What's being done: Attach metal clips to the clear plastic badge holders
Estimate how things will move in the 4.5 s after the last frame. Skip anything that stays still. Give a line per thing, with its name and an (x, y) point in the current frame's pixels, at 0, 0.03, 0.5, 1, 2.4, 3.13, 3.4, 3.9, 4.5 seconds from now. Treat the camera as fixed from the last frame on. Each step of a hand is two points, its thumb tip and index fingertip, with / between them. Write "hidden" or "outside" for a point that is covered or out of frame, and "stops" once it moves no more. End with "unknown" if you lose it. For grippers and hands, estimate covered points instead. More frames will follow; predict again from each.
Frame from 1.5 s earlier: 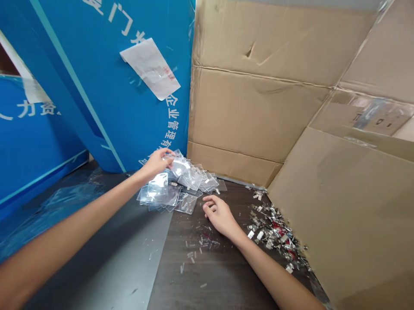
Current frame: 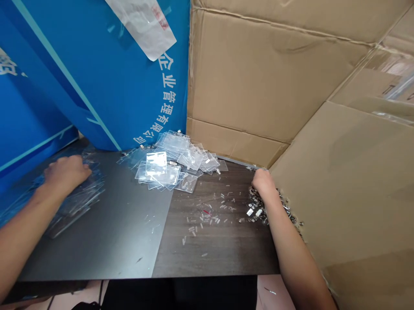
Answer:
clear plastic badge holder: hidden hidden (81, 148) (191, 193) (189, 211) (186, 199) (187, 199) (186, 198) (188, 203)
metal clip with clear strap: hidden hidden (242, 164) hidden hidden (206, 216) (209, 220) (208, 220) (194, 208)
right hand: (258, 182)/(255, 177) (258, 181)/(255, 177) (244, 164)/(237, 164) unknown

